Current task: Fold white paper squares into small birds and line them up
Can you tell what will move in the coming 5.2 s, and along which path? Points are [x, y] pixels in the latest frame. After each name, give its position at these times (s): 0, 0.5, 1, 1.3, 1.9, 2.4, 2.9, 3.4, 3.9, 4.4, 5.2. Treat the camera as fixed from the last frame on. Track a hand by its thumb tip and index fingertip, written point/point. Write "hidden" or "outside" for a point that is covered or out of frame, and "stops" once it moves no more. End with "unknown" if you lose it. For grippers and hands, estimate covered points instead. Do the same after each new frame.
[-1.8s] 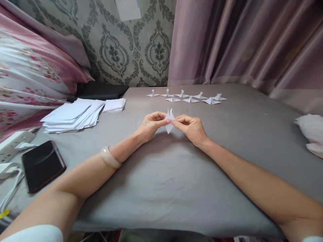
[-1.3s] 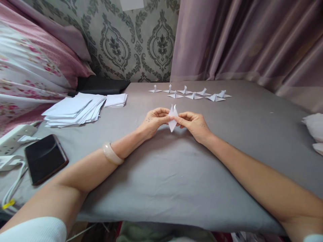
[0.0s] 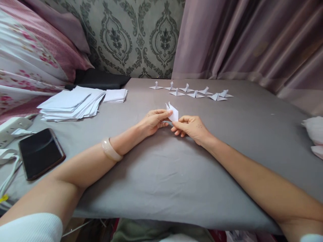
white folded paper bird: [173, 114] [176, 111] [177, 112] [176, 114] [177, 120] [178, 117] [178, 117] [178, 115] [178, 120] [172, 117] [173, 125]
left hand: [174, 112]/[172, 115] [176, 111]/[175, 111] [180, 117]/[178, 114] [180, 117]/[180, 118] [181, 119]/[181, 121] [180, 118]/[178, 117] [179, 115]/[178, 117] [180, 117]/[178, 118] [181, 118]/[178, 119] [174, 112]/[173, 114] [167, 123]/[172, 125]
right hand: [171, 122]/[175, 127] [176, 123]/[176, 124] [179, 114]/[181, 115] [179, 115]/[180, 116] [179, 115]/[180, 117] [181, 111]/[187, 105] [179, 113]/[180, 114] [178, 114]/[180, 115] [181, 109]/[182, 112] [176, 115]/[177, 116] [178, 126]/[175, 126]

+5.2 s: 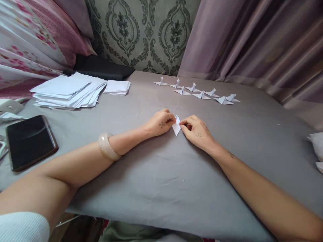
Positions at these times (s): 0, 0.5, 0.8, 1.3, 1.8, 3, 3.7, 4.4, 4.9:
left hand: [171, 123]/[176, 125] [171, 127]/[174, 126] [168, 127]/[174, 126] [171, 126]/[174, 125] [173, 126]/[174, 125] [175, 122]/[170, 125] [174, 124]/[168, 125] [172, 125]/[176, 126] [165, 127]/[171, 131]

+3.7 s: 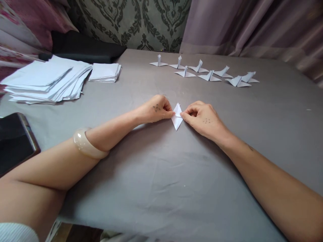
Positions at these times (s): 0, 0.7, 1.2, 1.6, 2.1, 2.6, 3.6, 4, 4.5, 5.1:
white folded paper bird: [177, 117] [178, 117] [178, 117] [177, 117] [178, 117] [184, 117] [182, 110] [178, 113] [175, 114] [175, 113]
left hand: [174, 115]/[167, 117] [172, 116]/[177, 118] [163, 120]/[171, 124] [164, 112]/[170, 118] [175, 116]/[171, 117] [183, 117]/[179, 113] [177, 110]/[177, 111] [170, 118]/[174, 119] [173, 116]/[168, 118] [170, 116]/[168, 118]
right hand: [183, 114]/[185, 119] [187, 118]/[178, 117] [190, 120]/[182, 121] [191, 120]/[182, 121] [192, 118]/[183, 117] [184, 115]/[182, 108] [190, 109]/[183, 110] [183, 122]/[181, 122] [180, 117]/[180, 120] [179, 117]/[180, 122]

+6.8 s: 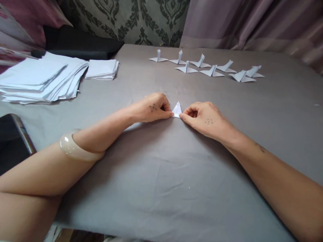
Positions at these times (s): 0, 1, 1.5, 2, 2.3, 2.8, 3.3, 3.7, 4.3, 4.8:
white folded paper bird: [177, 110] [177, 111] [177, 112] [177, 111] [177, 119] [178, 118] [177, 119] [179, 117] stops
left hand: [171, 115]/[166, 116] [167, 122]/[175, 122] [164, 119]/[169, 124] [168, 117]/[170, 112] [163, 120]/[172, 122] [173, 119]/[173, 115] [175, 118]/[172, 120] [176, 115]/[170, 118] [165, 116]/[175, 106] [179, 119]/[179, 108]
right hand: [181, 115]/[184, 121] [178, 126]/[177, 121] [179, 128]/[182, 126] [186, 121]/[185, 112] [188, 125]/[179, 125] [180, 124]/[183, 115] [182, 119]/[180, 120] [183, 116]/[182, 118] [200, 113]/[191, 105] [199, 111]/[193, 104]

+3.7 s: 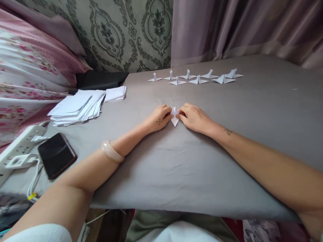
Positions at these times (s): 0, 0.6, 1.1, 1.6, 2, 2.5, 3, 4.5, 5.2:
white folded paper bird: [175, 117] [176, 117] [176, 117] [176, 117] [179, 119] [179, 118] [179, 118] [180, 119] [181, 120]
left hand: [173, 116]/[168, 119] [163, 118]/[170, 109] [174, 118]/[173, 110] [179, 116]/[175, 115] [180, 114]/[177, 114] [180, 113]/[178, 115] [180, 114]/[181, 115] stops
right hand: [178, 116]/[178, 118] [189, 111]/[182, 107] [188, 109]/[183, 105] [188, 111]/[185, 107] [185, 111]/[182, 111] [184, 112]/[181, 112] [177, 107]/[181, 115] [180, 114]/[185, 115] [183, 116]/[189, 114]

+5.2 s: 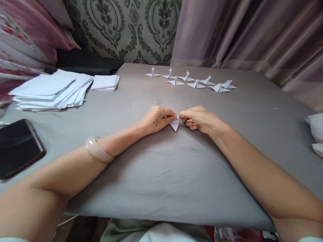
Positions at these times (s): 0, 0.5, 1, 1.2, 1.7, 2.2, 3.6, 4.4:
white folded paper bird: [176, 122] [176, 122] [176, 123] [176, 123] [173, 118] [169, 114] [172, 118] [170, 119]
left hand: [176, 117]/[177, 120] [177, 118]/[178, 119] [176, 118]/[177, 120] [177, 118]/[177, 120] [175, 112]/[173, 115] [167, 114]/[169, 106] [170, 115]/[171, 116] [170, 114]/[171, 117]
right hand: [178, 119]/[184, 118] [178, 118]/[185, 118] [179, 117]/[184, 118] [179, 116]/[185, 117] [180, 111]/[183, 112] [179, 112]/[181, 115] [176, 116]/[175, 115] [170, 111]/[173, 118]

